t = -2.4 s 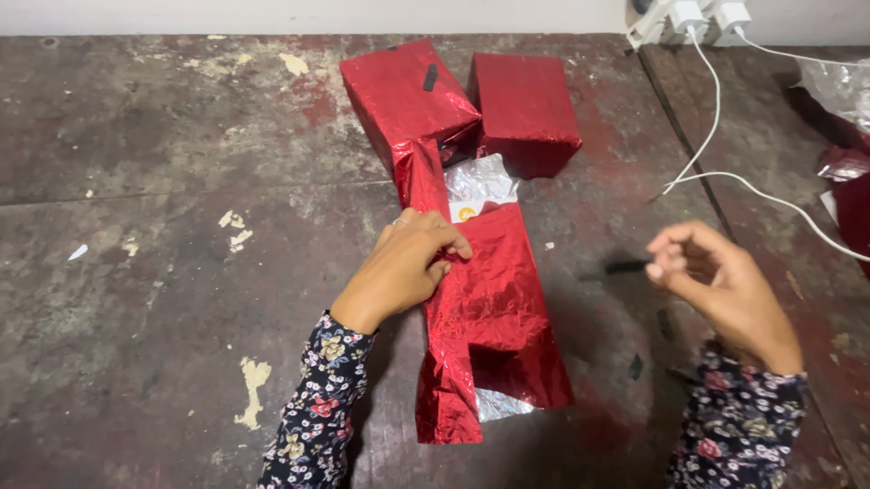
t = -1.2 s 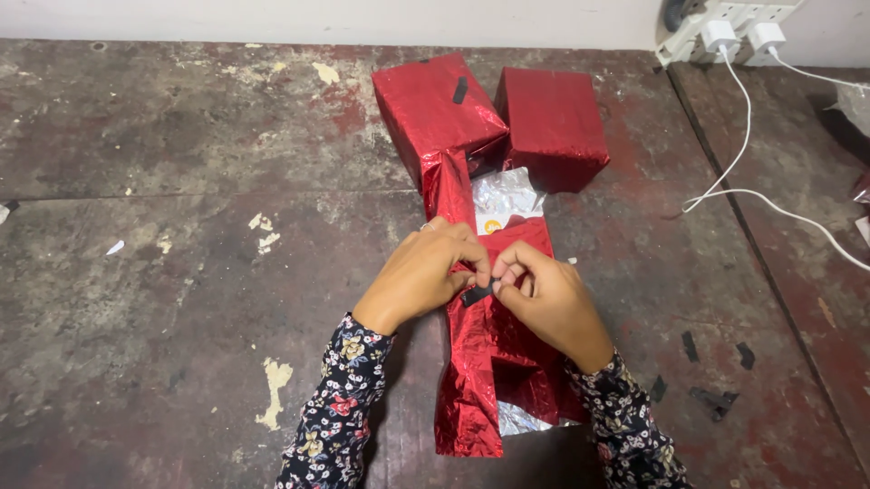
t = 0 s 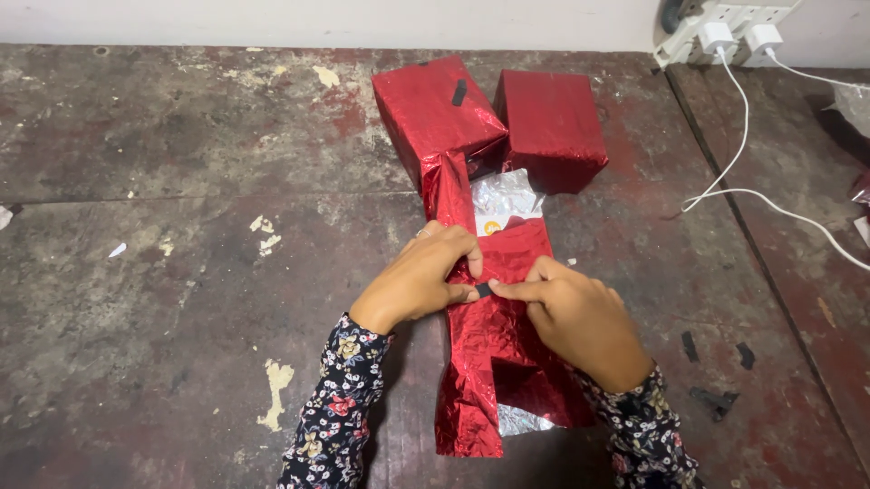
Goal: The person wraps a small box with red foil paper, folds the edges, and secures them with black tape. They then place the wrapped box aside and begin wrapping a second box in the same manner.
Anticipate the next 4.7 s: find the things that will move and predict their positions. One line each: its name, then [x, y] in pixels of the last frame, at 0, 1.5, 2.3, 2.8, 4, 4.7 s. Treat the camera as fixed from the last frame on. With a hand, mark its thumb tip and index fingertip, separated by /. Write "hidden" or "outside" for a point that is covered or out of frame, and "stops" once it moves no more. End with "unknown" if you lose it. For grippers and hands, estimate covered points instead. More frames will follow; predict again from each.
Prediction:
white box partly wrapped in red foil: [500, 299] [502, 296] [509, 286] [521, 253] [529, 249] [515, 265]
left hand: [474, 299]/[470, 271] [475, 295]/[431, 257] [469, 254]/[438, 247] [469, 270]/[430, 160] [432, 235]/[387, 158] [403, 216]/[405, 171]
right hand: [531, 299]/[499, 287] [538, 305]/[488, 288] [545, 243]/[545, 219] [551, 273]/[606, 168] [560, 307]/[594, 190] [553, 316]/[556, 211]

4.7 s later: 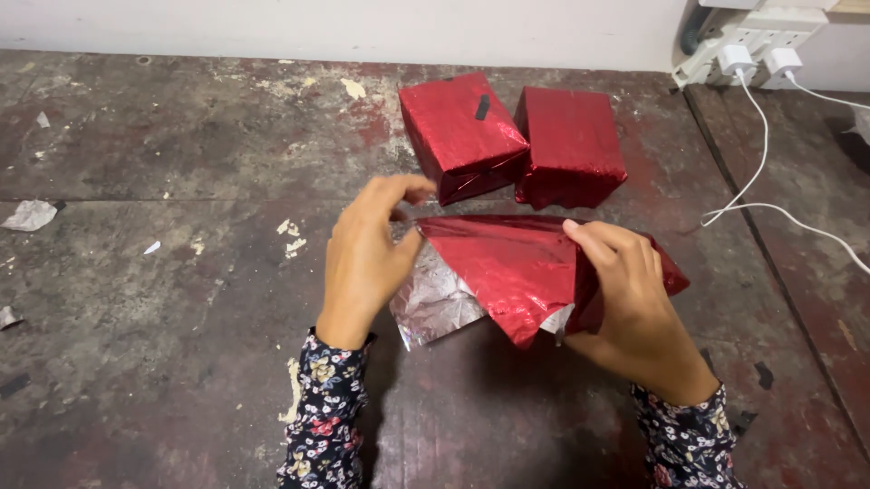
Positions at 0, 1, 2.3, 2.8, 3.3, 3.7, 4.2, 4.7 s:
white box partly wrapped in red foil: [530, 276] [552, 262] [467, 251] [437, 228] [438, 228] [414, 121] [407, 174] [449, 175]
strip of black tape: hidden hidden hidden hidden hidden hidden [392, 191] [447, 222]
left hand: [422, 226]/[426, 183] [497, 315]/[464, 159] [457, 283]/[464, 181] [447, 251]/[502, 192] [448, 252]/[507, 193] [425, 212]/[306, 128] [357, 176]/[378, 159] [404, 199]/[400, 166]
right hand: [567, 327]/[572, 224] [568, 321]/[580, 236] [694, 237]/[708, 223] [614, 265]/[649, 212] [614, 261]/[656, 200] [725, 232]/[757, 198] [540, 309]/[583, 208] [581, 259]/[573, 225]

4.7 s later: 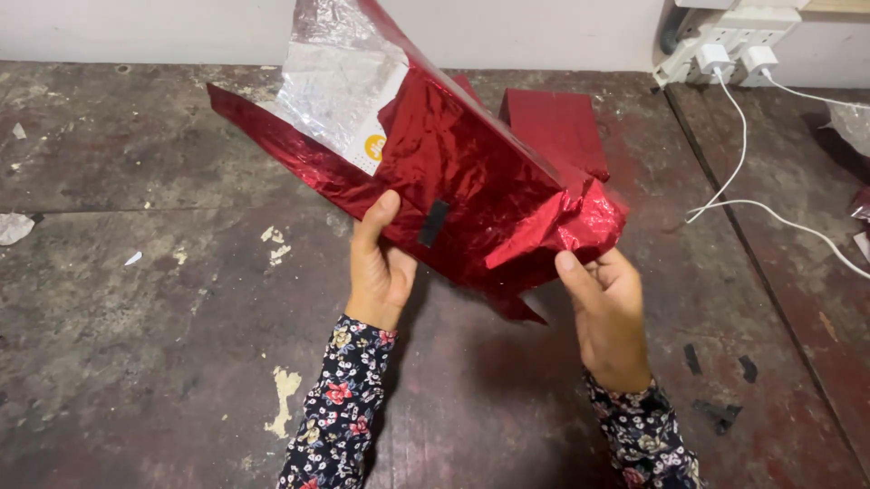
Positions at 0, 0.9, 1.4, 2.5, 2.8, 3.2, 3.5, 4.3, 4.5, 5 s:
white box partly wrapped in red foil: [435, 177] [415, 191] [416, 192] [424, 178] [423, 174] [394, 161] [449, 174] [443, 180] [424, 172] [407, 163]
strip of black tape: [434, 223] [386, 244] [384, 220] [431, 210] [437, 210] [409, 199] [461, 221] [438, 209] [417, 202] [412, 205]
left hand: [391, 201]/[386, 168] [343, 220]/[354, 186] [354, 192]/[381, 171] [386, 195]/[367, 187] [389, 201]/[362, 195] [365, 194]/[337, 179] [420, 206]/[371, 170] [394, 197]/[396, 181] [372, 187]/[375, 173] [366, 186]/[345, 151]
right hand: [567, 257]/[559, 224] [582, 251]/[559, 232] [565, 264]/[613, 216] [557, 252]/[552, 229] [545, 266]/[547, 214] [586, 243]/[588, 208] [544, 263]/[561, 204] [548, 271]/[543, 250] [547, 267]/[546, 252] [602, 240]/[562, 216]

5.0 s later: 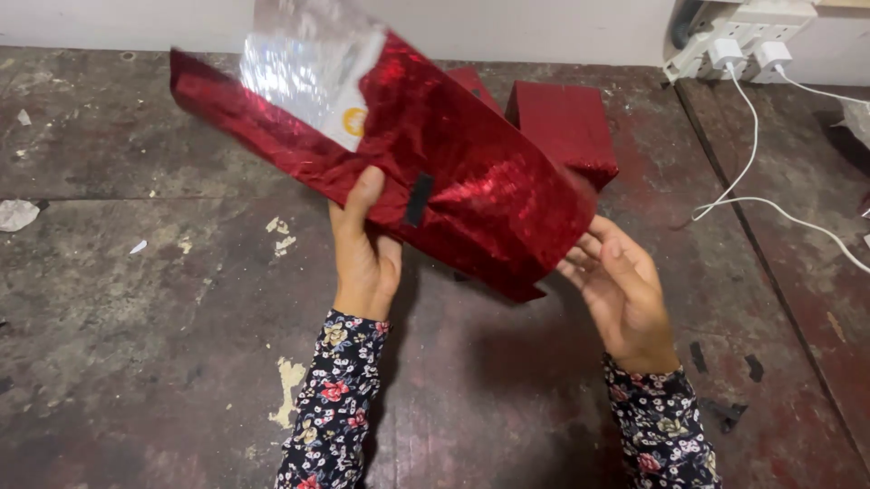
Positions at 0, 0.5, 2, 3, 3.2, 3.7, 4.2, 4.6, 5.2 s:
white box partly wrapped in red foil: [415, 156] [418, 154] [446, 263] [416, 237] [410, 233] [538, 232] [556, 255] [532, 262] [497, 266]
strip of black tape: [419, 200] [432, 222] hidden hidden hidden [489, 299] hidden hidden hidden
left hand: [373, 179]/[352, 144] [399, 196]/[368, 138] [441, 295]/[479, 212] [411, 263]/[469, 187] [404, 264]/[443, 172] [502, 270]/[461, 152] [508, 295]/[485, 172] [487, 310]/[457, 175] [426, 285]/[418, 154]
right hand: [611, 238]/[570, 213] [608, 233]/[617, 212] [602, 249]/[614, 233] [590, 264]/[624, 197] [625, 238]/[652, 192] [659, 264]/[652, 171] [607, 286]/[657, 187] [574, 292]/[624, 188] [539, 302]/[576, 200]

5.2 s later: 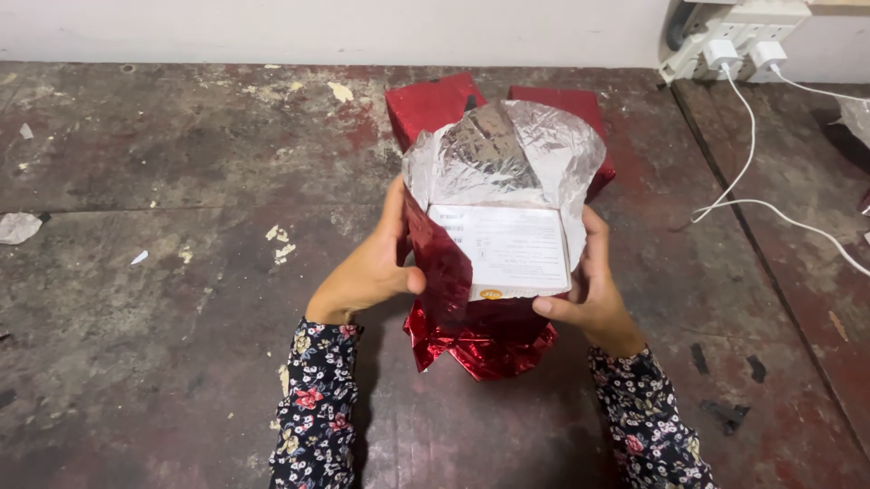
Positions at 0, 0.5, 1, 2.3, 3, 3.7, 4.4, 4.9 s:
white box partly wrapped in red foil: [493, 269] [482, 270] [495, 271] [507, 264] [502, 264] [511, 260] stops
left hand: [423, 288]/[414, 159] [444, 243]/[393, 130] [403, 291]/[388, 271] [472, 284]/[414, 157] [468, 242]/[431, 153] [468, 236]/[428, 160] [456, 224]/[433, 163] [460, 224]/[434, 175]
right hand: [536, 304]/[571, 203] [525, 316]/[565, 207] [534, 302]/[572, 208] [554, 293]/[592, 206] [481, 309]/[483, 273] [471, 311]/[480, 257] stops

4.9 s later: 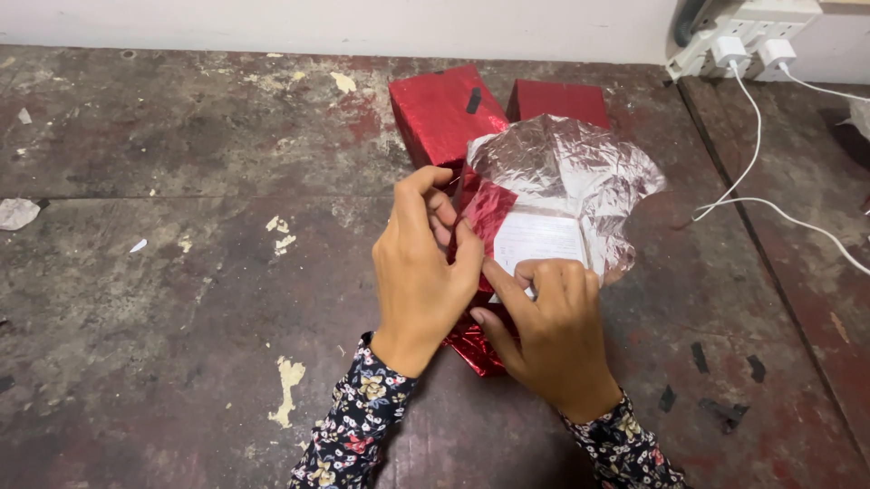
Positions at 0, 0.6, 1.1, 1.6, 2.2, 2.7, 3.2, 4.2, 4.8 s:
left hand: [467, 221]/[441, 170] [503, 270]/[484, 278] [479, 271]/[468, 286] [483, 274]/[469, 288] [472, 294]/[471, 266] [483, 283]/[483, 249] [512, 285]/[516, 243] [536, 292]/[519, 259] [528, 295]/[515, 244]
right hand: [475, 309]/[484, 258] [483, 313]/[495, 270] [573, 296]/[576, 272] [596, 278]/[587, 258] [579, 277]/[560, 258] [572, 271]/[555, 249] [567, 273]/[545, 243] [621, 235]/[585, 192] [553, 276]/[546, 217]

